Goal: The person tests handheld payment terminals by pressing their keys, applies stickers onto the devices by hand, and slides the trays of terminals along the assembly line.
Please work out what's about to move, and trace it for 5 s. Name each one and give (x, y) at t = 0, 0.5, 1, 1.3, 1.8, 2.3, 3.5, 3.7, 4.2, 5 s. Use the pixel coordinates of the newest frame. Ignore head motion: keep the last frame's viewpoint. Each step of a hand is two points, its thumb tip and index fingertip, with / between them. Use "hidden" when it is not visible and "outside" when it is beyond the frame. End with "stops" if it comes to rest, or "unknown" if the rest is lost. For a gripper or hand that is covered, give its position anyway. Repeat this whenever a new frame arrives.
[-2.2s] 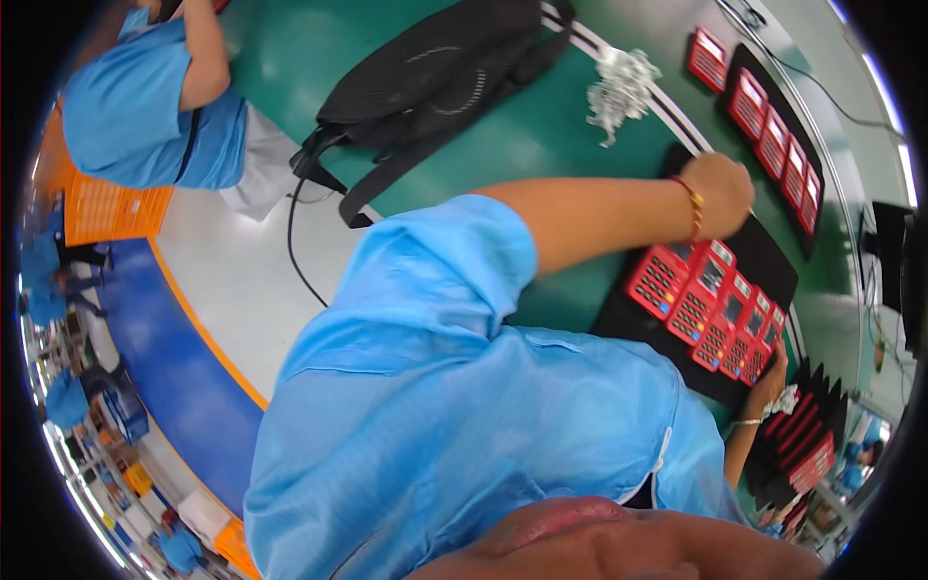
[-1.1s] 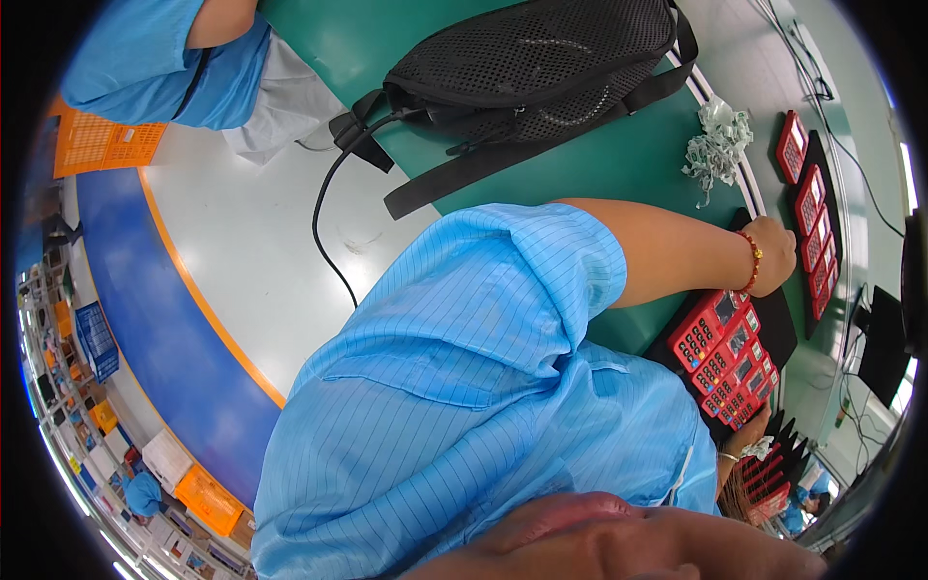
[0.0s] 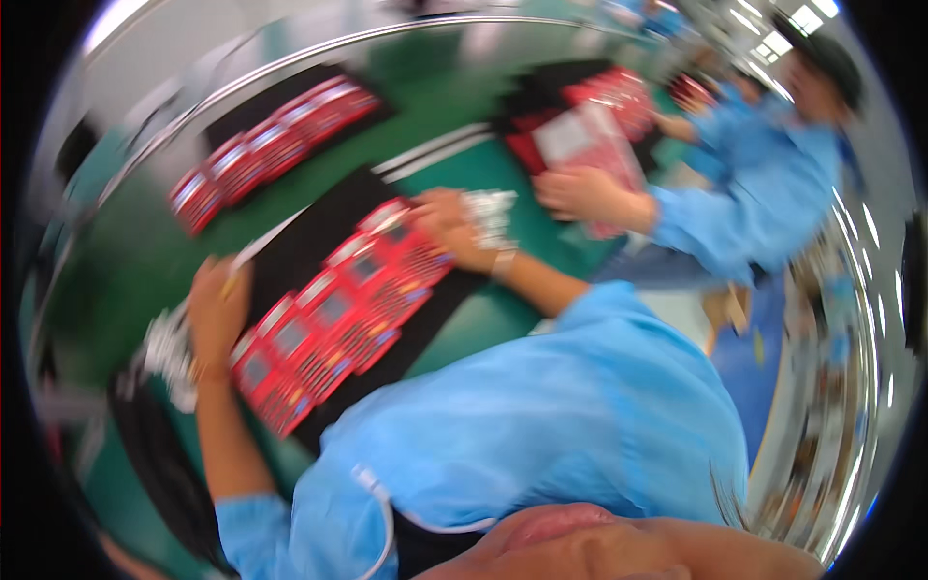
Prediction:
small yellow-handled blade tool: (229, 283) (221, 280) (213, 290) (211, 292) (214, 296) (221, 296) stops
left hand: (242, 271)/(239, 268) (229, 267)/(220, 283) (221, 277)/(212, 294) (219, 280)/(211, 296) (219, 283)/(209, 303) (225, 287)/(216, 302) (228, 286)/(219, 301) stops
right hand: (422, 231)/(411, 221) (388, 200)/(400, 209) (365, 202)/(369, 201) (364, 206)/(367, 204) (364, 208)/(367, 209) (364, 210)/(367, 208) (361, 208)/(362, 205) stops

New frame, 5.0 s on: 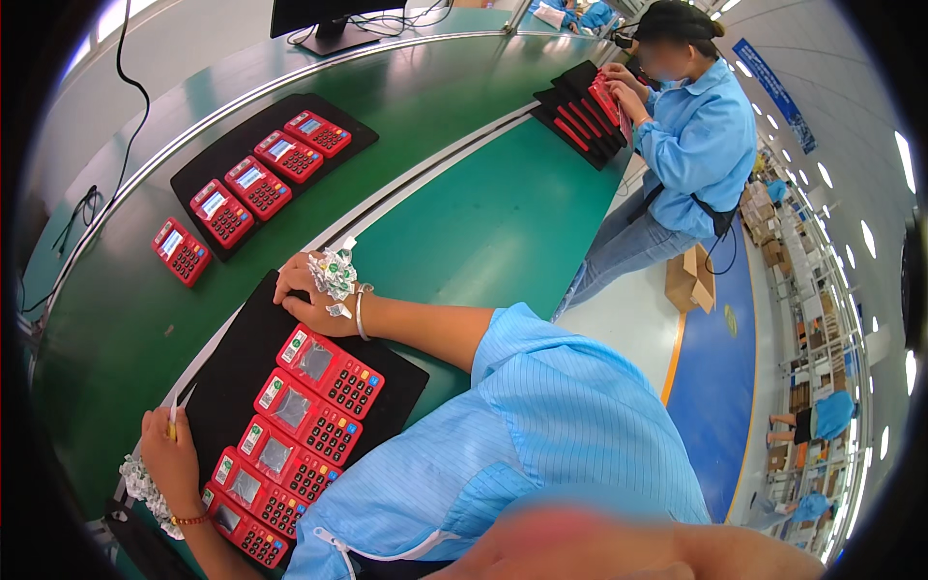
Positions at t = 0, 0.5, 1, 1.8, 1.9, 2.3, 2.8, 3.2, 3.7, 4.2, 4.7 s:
small yellow-handled blade tool: (173, 420) (172, 418) (170, 419) (176, 412) (173, 421) (168, 427) hidden hidden hidden hidden (255, 347)
left hand: (173, 411)/(170, 420) (171, 409)/(167, 419) (171, 408)/(167, 418) (172, 411)/(168, 416) (172, 411)/(168, 414) (166, 415)/(164, 418) (244, 414)/(245, 389) (249, 415)/(250, 393) (266, 401)/(270, 374) (289, 370)/(289, 351) (267, 340)/(263, 333)
right hand: (288, 306)/(286, 301) (287, 303)/(285, 299) (289, 306)/(281, 295) (618, 95)/(628, 90) (581, 105)/(596, 91) (339, 323)/(320, 274) (300, 408)/(264, 356) (296, 411)/(258, 361) (325, 397)/(278, 344) (330, 398)/(283, 332) (302, 417)/(263, 339)

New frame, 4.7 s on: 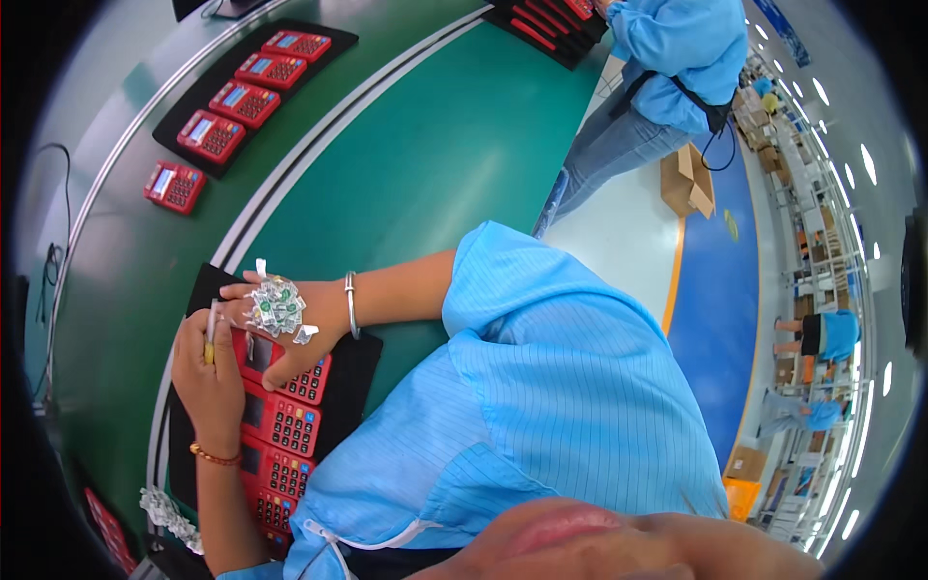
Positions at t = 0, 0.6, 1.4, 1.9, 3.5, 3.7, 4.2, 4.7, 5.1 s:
small yellow-handled blade tool: (210, 333) (187, 404) (184, 393) (182, 394) hidden hidden hidden (257, 385) (213, 438)
left hand: (220, 323)/(216, 317) (193, 401)/(182, 380) (187, 390)/(183, 379) (187, 390)/(183, 380) (227, 431)/(227, 402) (219, 444)/(218, 413) (224, 405)/(214, 377) (254, 384)/(253, 369) (218, 435)/(210, 411)
right hand: (275, 391)/(224, 320) (240, 355)/(215, 313) (231, 350)/(210, 309) outside (339, 444)/(270, 418) (322, 443)/(258, 428) (335, 448)/(266, 421) (335, 447)/(243, 403) (337, 447)/(254, 416)

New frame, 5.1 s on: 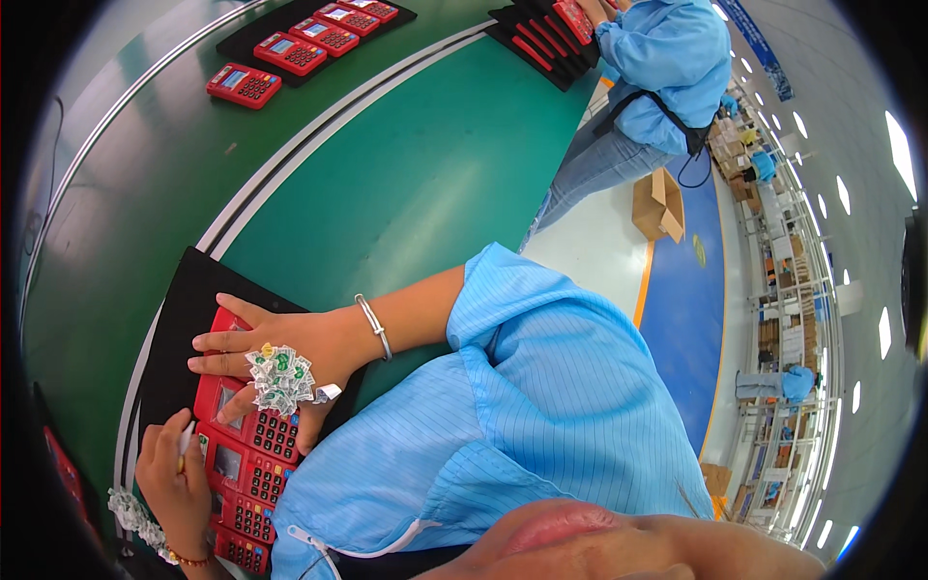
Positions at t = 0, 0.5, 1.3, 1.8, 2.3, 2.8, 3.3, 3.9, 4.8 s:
left hand: (190, 442)/(181, 416) (185, 441)/(180, 421) (190, 451)/(185, 429) (180, 408)/(176, 374) (186, 442)/(181, 407) (200, 482)/(197, 444) (197, 482)/(191, 445) (192, 427)/(179, 418) (199, 537)/(175, 519)
right hand: (320, 458)/(229, 423) (315, 460)/(239, 430) (286, 433)/(242, 430) (295, 411)/(238, 385) (276, 384)/(224, 406) (275, 451)/(246, 463) (275, 458)/(237, 462) (277, 455)/(243, 459) (307, 469)/(237, 458)

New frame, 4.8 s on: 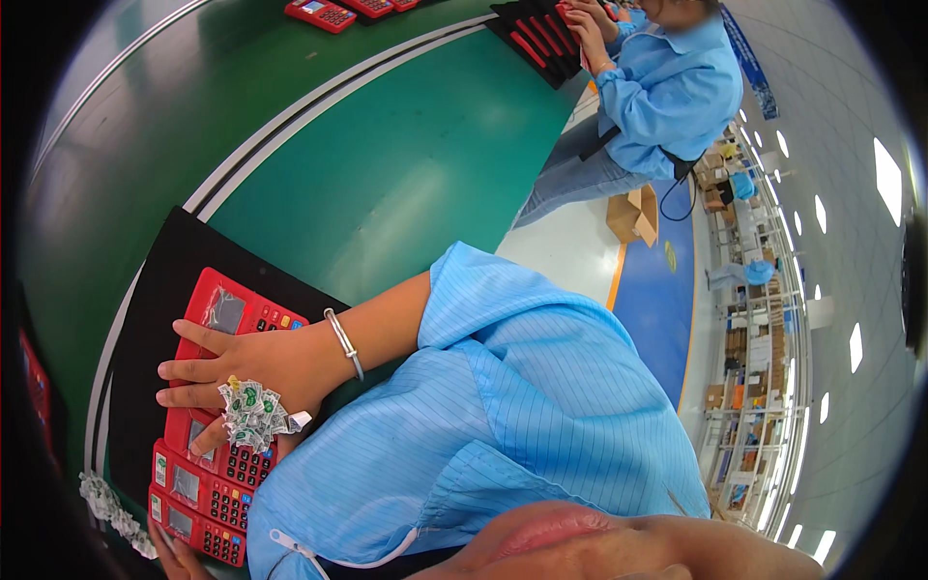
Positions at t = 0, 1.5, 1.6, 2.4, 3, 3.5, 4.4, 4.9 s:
black tray of red payment terminals: (218, 399) (251, 338) (251, 338) (251, 338) (251, 338) (251, 338) (251, 338) (260, 334)
small yellow-handled blade tool: hidden hidden hidden (125, 368) hidden hidden (142, 468) (221, 485)
left hand: (172, 536)/(147, 517) (169, 423)/(167, 397) (172, 420)/(171, 392) (151, 360)/(148, 359) (156, 485)/(147, 448) (164, 469)/(160, 444) (177, 440)/(165, 427) (227, 488)/(188, 447)
right hand: (282, 465)/(208, 454) (311, 446)/(213, 394) (313, 449)/(215, 397) (294, 457)/(205, 413) (276, 466)/(217, 427) (292, 487)/(198, 454) (266, 494)/(197, 456) (289, 476)/(195, 447)

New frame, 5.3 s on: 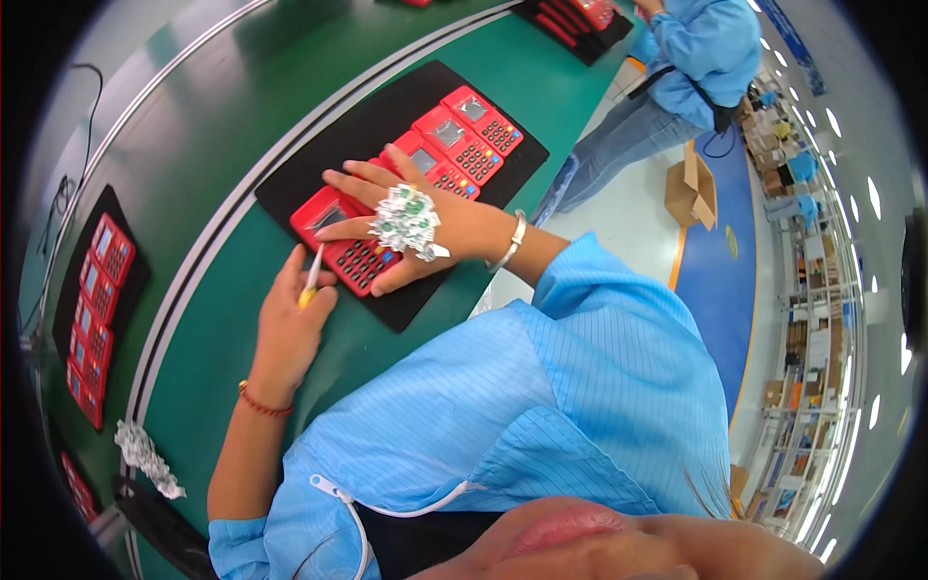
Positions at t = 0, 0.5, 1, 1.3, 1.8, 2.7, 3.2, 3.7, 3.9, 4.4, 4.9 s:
black tray of red payment terminals: (406, 188) (451, 116) (483, 88) stops
small yellow-handled blade tool: (312, 278) (278, 350) (99, 394) (276, 272) (337, 262) (333, 254) (330, 249) (310, 267) (306, 277) (314, 285) (359, 260)
red payment terminal: (112, 246) (112, 246) (112, 246) (112, 246) (112, 246) (119, 247) outside hidden hidden hidden (386, 8)
left hand: (328, 291)/(302, 250) (285, 356)/(284, 315) (111, 397)/(104, 379) (278, 282)/(277, 248) (326, 271)/(333, 233) (343, 247)/(338, 221) (316, 260)/(323, 238) (303, 273)/(310, 248) (299, 281)/(304, 257) (305, 290)/(311, 259) (341, 273)/(345, 252)
right hand: (377, 297)/(324, 240) (429, 187)/(404, 167) (412, 92)/(403, 80) outside/(438, 2) (390, 18)/outside (119, 286)/(111, 240) outside outside (445, 0)/outside outside (331, 35)/(333, 27)

